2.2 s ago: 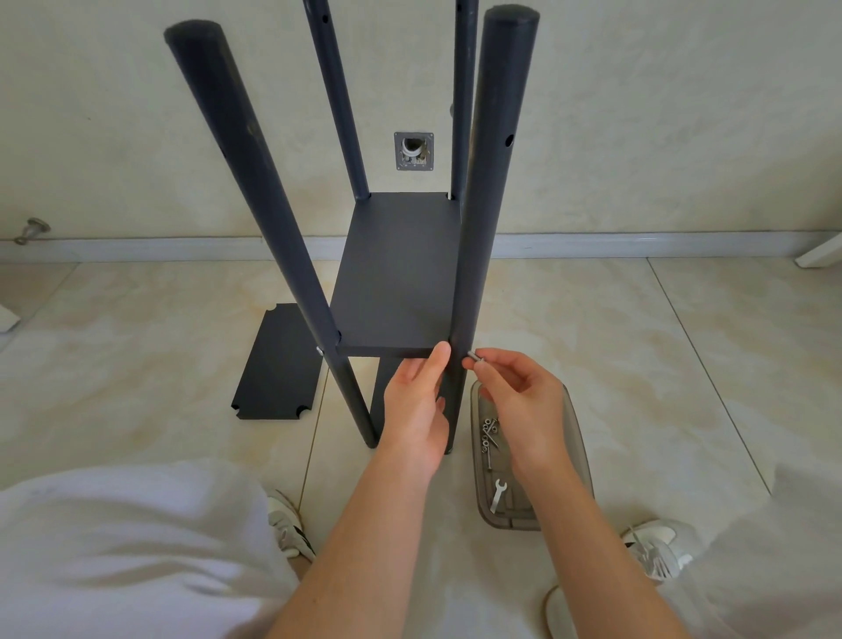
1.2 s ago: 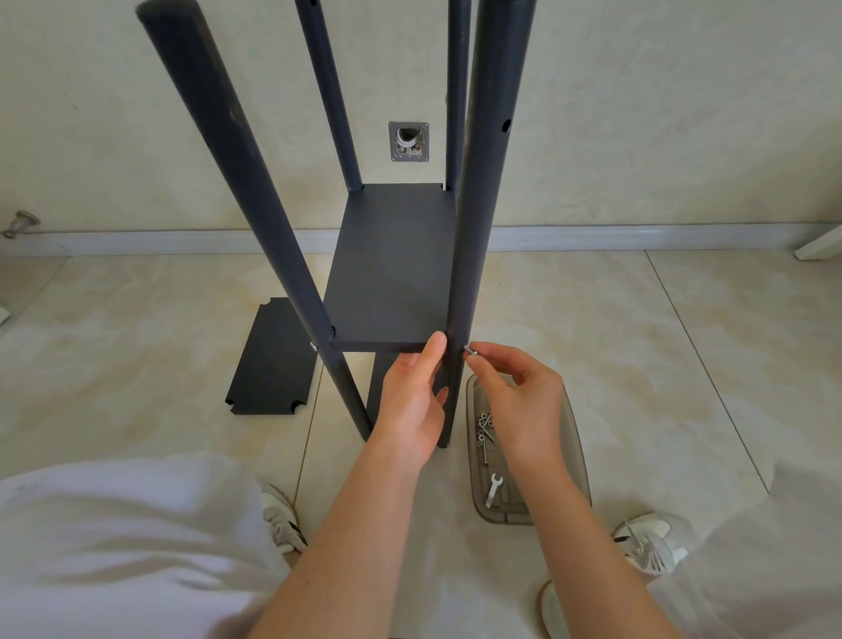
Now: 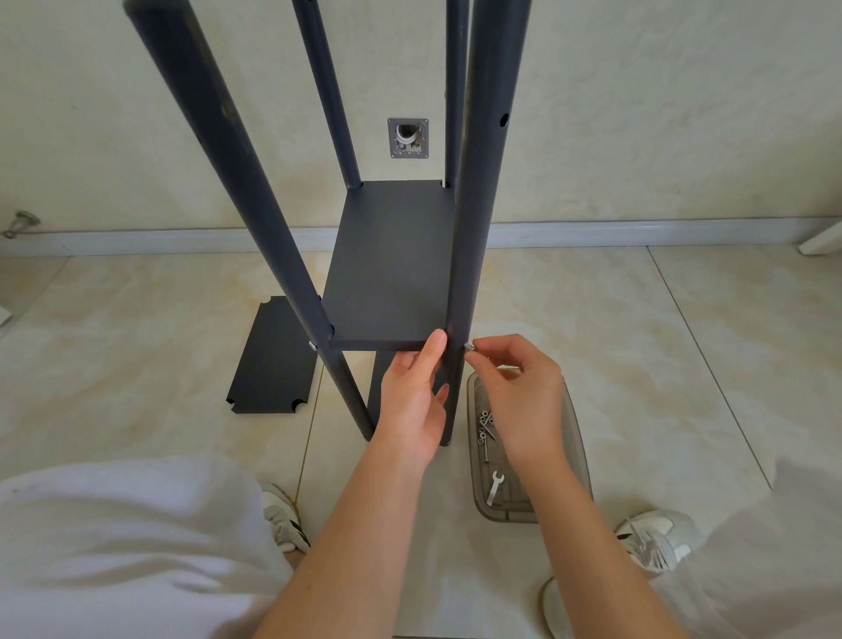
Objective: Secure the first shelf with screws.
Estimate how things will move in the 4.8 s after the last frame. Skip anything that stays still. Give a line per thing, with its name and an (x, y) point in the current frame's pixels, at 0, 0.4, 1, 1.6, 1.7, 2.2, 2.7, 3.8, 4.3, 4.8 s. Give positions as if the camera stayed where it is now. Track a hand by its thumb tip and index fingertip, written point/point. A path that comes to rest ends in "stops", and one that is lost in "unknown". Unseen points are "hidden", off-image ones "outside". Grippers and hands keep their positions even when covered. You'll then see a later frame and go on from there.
silver screw: (470, 347) (468, 349) (474, 346) (475, 345) (479, 345) (477, 346) hidden (448, 355) stops
left hand: (442, 335)/(441, 335) (441, 335)/(443, 343) (447, 330)/(447, 330) (453, 347)/(453, 339) (453, 346)/(454, 335) (453, 346)/(454, 336) (447, 349)/(445, 339) (462, 350)/(434, 322) (453, 353)/(419, 334) (449, 350)/(421, 331)
right hand: (471, 349)/(472, 342) (473, 357)/(470, 345) (478, 353)/(470, 344) (479, 348)/(476, 336) (481, 351)/(476, 336) (478, 349)/(480, 346) (462, 348)/(472, 332) (454, 347)/(449, 325) (500, 436)/(491, 432) (490, 443)/(481, 432)

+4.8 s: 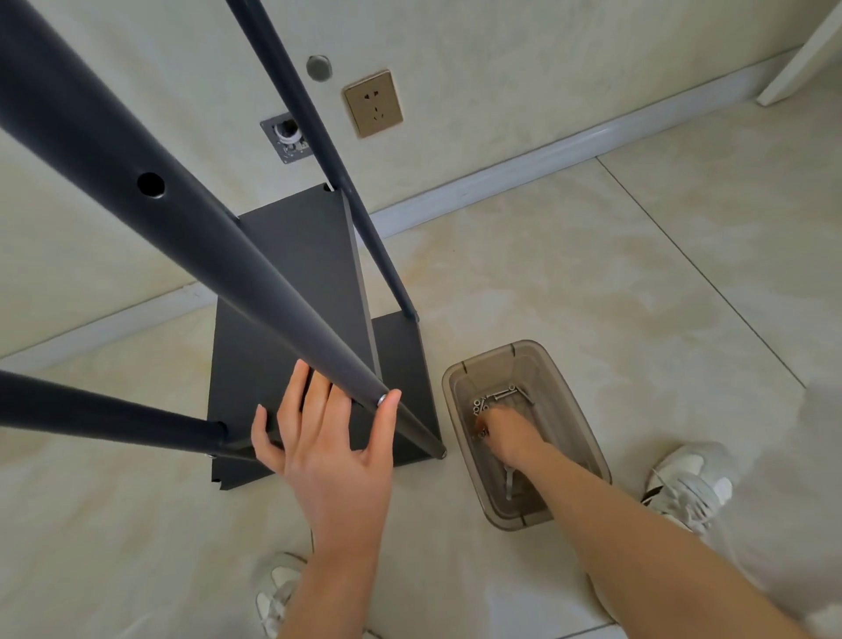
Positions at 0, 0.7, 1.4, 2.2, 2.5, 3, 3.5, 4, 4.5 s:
black four-legged shelf rack: (289, 316) (286, 321) (284, 321) (275, 329) (251, 342) (204, 384) (240, 443) (270, 457) (276, 458)
small silver nut: hidden hidden (572, 360) hidden hidden hidden hidden (337, 465) (344, 468)
translucent gray hardware bin: (525, 433) (532, 429) (615, 393) stops
left hand: (383, 390)/(350, 373) (383, 387)/(353, 368) (394, 387)/(364, 369) (379, 411)/(362, 386) (345, 421)/(326, 393) (255, 468)/(223, 448) (271, 528)/(270, 511) (298, 533)/(307, 538) (308, 534)/(307, 572)
right hand: (490, 433)/(479, 424) (513, 406)/(513, 405) (576, 362)/(576, 358) (388, 379)/(378, 388) (367, 375)/(359, 385) (324, 396)/(320, 400) (326, 442)/(322, 446) (335, 459)/(334, 466) (345, 458)/(342, 471)

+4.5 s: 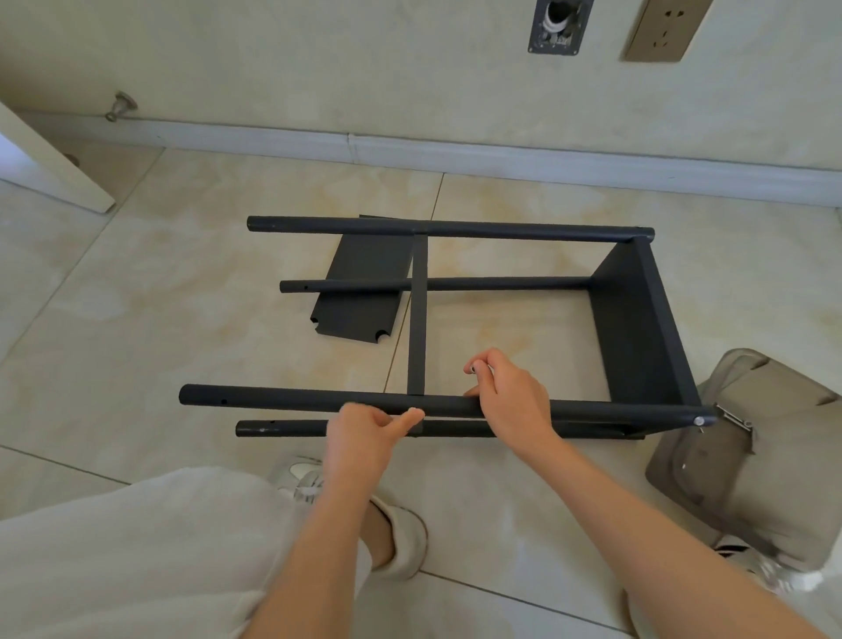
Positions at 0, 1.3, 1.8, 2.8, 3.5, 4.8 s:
left hand: (419, 405)/(406, 435) (413, 437)/(421, 352) stops
right hand: (478, 361)/(468, 370) (416, 401)/(413, 404) (414, 409)/(412, 409) (414, 411)/(410, 415) stops

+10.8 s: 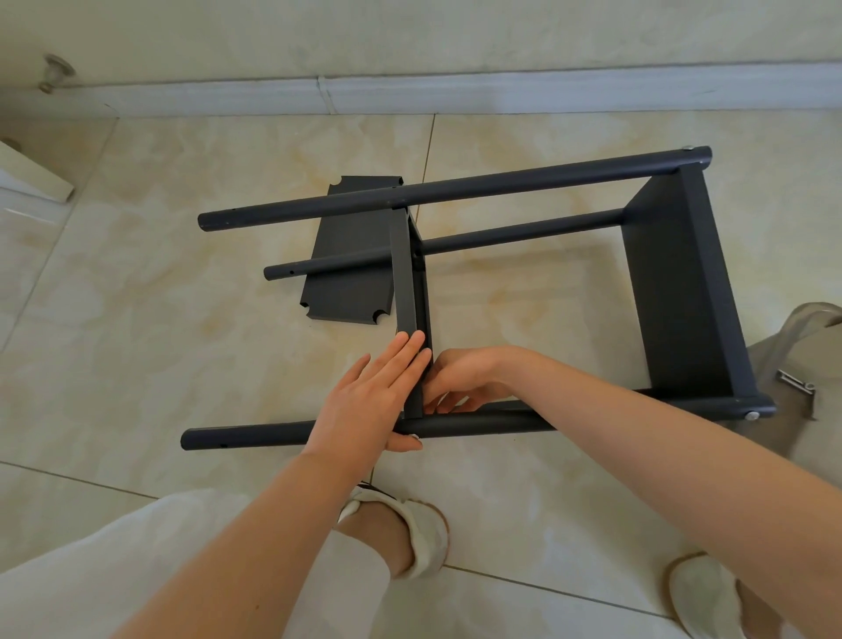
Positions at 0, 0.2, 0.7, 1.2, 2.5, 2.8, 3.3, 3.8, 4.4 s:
black four-legged shelf rack: (410, 303) (411, 305) (412, 317) (417, 320) (415, 284) (408, 245) (463, 129) (630, 58) (626, 98)
silver screw: hidden hidden (414, 433) (415, 420) (417, 338) (448, 225) (503, 224) (417, 278) (366, 254)
left hand: (424, 433)/(426, 339) (421, 434)/(424, 339) (418, 423)/(422, 363) (364, 436)/(368, 435) (318, 323)/(316, 321) (304, 183)/(269, 161) outside outside outside
right hand: (415, 404)/(411, 407) (418, 403)/(416, 406) (436, 400)/(435, 403) (454, 415)/(440, 399) (479, 338)/(448, 323) (529, 233)/(483, 217) (708, 162)/(667, 145) outside outside

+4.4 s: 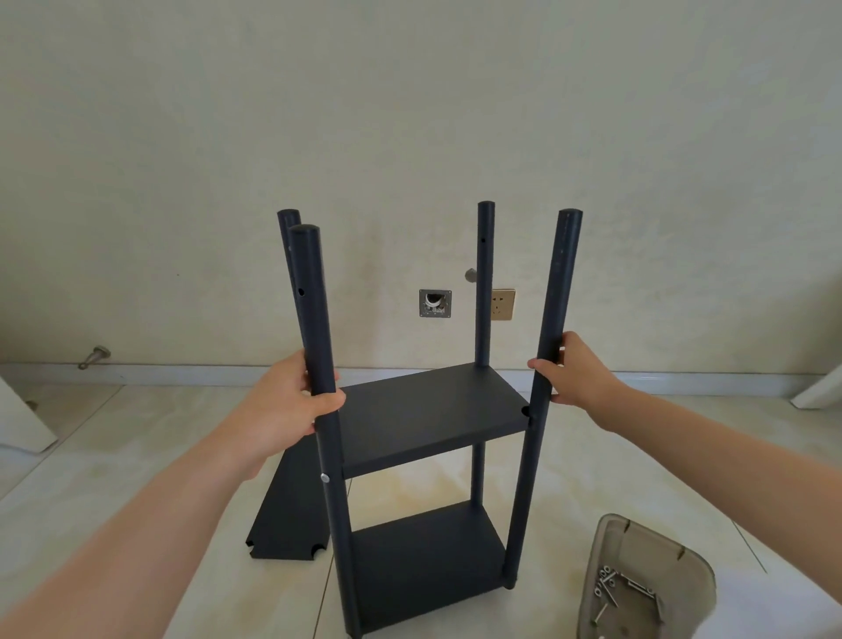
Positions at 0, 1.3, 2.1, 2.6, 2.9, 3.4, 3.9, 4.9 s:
black four-legged shelf rack: (428, 416) (444, 412) (424, 432) (426, 439) (425, 440) (433, 445) (424, 447) (430, 450)
translucent gray hardware bin: (646, 586) (646, 586) (646, 586) (646, 586) (646, 586) (646, 586) (646, 586) outside
left hand: (342, 391)/(337, 375) (331, 367)/(319, 346) (438, 478)/(424, 483) (461, 505)/(467, 513) (462, 504)/(469, 514) (488, 559)/(473, 512) (488, 563)/(473, 521) (487, 558)/(476, 521)
right hand: (533, 359)/(544, 347) (536, 420)/(535, 397) (481, 481)/(481, 460) (483, 489)/(470, 458) (478, 478)/(467, 448) (490, 478)/(480, 455) (594, 604)/(610, 617) outside

